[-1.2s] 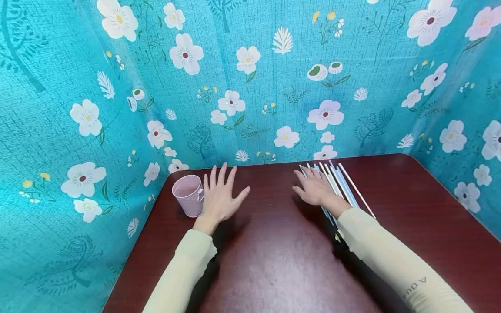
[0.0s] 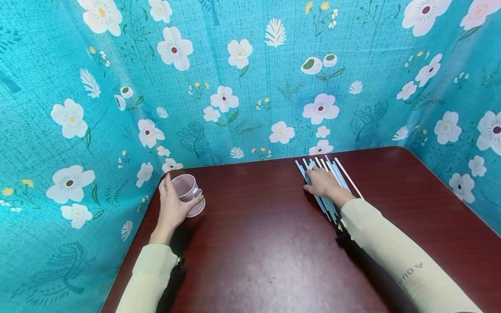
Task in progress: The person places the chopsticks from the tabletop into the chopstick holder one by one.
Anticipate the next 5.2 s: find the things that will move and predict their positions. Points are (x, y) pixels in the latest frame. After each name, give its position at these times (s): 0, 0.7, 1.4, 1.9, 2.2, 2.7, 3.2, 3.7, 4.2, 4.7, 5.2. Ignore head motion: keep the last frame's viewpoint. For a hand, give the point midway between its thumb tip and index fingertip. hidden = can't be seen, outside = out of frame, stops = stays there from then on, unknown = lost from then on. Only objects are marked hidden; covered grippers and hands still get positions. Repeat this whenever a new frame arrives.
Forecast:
pink chopstick holder cup: (188, 195) (187, 194) (190, 194) (194, 195) (198, 194) (204, 193) (208, 193) (213, 193) (218, 192) (220, 192) (228, 191)
left hand: (187, 185) (186, 188) (191, 192) (192, 193) (196, 192) (202, 191) (209, 191) (215, 191) (219, 190) (221, 190) (231, 190)
right hand: (310, 181) (311, 184) (312, 184) (311, 184) (308, 185) stops

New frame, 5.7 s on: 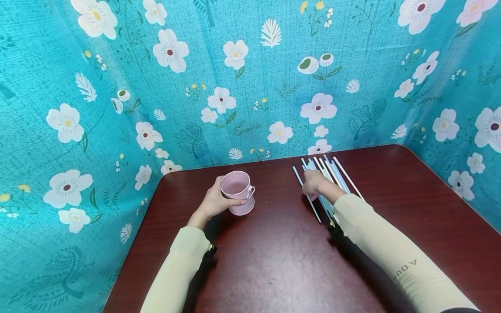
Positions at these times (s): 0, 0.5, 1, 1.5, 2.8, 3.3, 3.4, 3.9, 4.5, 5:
pink chopstick holder cup: (238, 192) (245, 192) (255, 191) (258, 192) (270, 194) (274, 193) stops
light blue chopstick: (307, 194) (307, 195) (307, 194) (305, 189) (300, 144) (295, 134) (294, 134) (287, 142) (285, 154) (284, 162)
left hand: (241, 190) (249, 189) (259, 189) (262, 189) (275, 191) (278, 191) stops
right hand: (310, 189) (311, 189) (311, 190) (309, 187) (305, 149) (299, 142) (297, 142) (289, 150) (288, 160) (288, 168)

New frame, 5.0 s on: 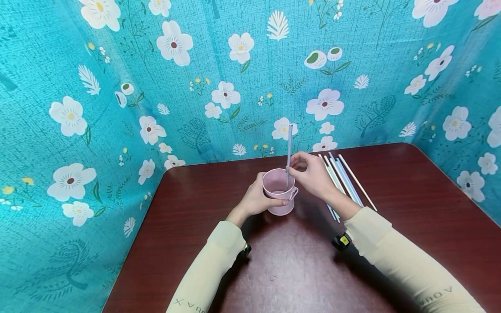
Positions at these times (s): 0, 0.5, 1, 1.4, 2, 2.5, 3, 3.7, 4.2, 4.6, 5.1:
right hand: (293, 166) (293, 165) (294, 164) (294, 163) (296, 163) (297, 161) (297, 162) (305, 158) (315, 158) (316, 162) (318, 168)

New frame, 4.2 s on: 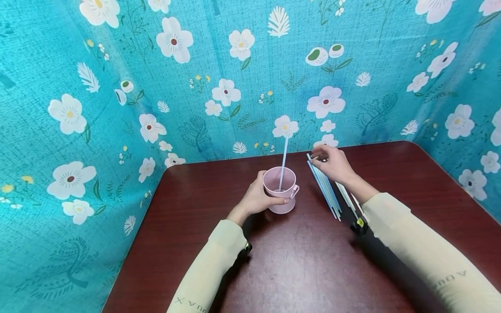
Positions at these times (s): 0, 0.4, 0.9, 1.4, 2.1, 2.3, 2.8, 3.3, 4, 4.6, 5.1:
periwinkle blue chopstick: (322, 190) (322, 190) (322, 190) (322, 190) (321, 190) (320, 190) (319, 191) (318, 191) (314, 196) (316, 201) (317, 199)
right hand: (316, 156) (317, 161) (319, 167) (318, 170) (316, 171) (316, 172) (314, 173) (314, 174) (312, 180) stops

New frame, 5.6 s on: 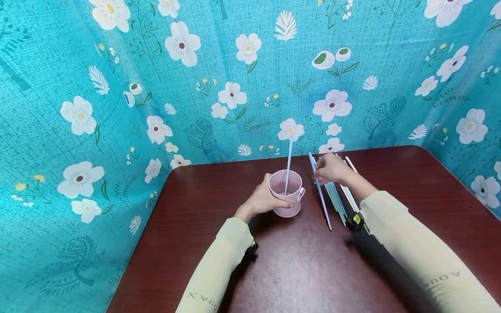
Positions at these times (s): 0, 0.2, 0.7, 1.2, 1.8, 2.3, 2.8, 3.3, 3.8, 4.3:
periwinkle blue chopstick: (320, 191) (320, 189) (318, 178) (316, 169) (314, 153) (313, 143) (313, 134) (305, 142) (302, 152) (300, 158)
right hand: (319, 174) (320, 171) (320, 161) (320, 153) (321, 138) (320, 128) (319, 121) (311, 131) (309, 140) (307, 147)

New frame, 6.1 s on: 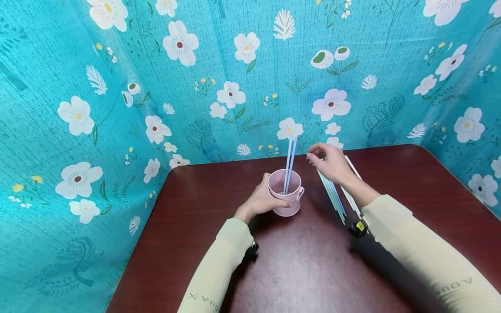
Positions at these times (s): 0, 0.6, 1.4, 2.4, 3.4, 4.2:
light blue chopstick: (329, 191) (329, 191) (329, 191) (322, 188) (321, 195) (321, 201)
right hand: (313, 154) (328, 172) (325, 175) (324, 178) (320, 184) (320, 187)

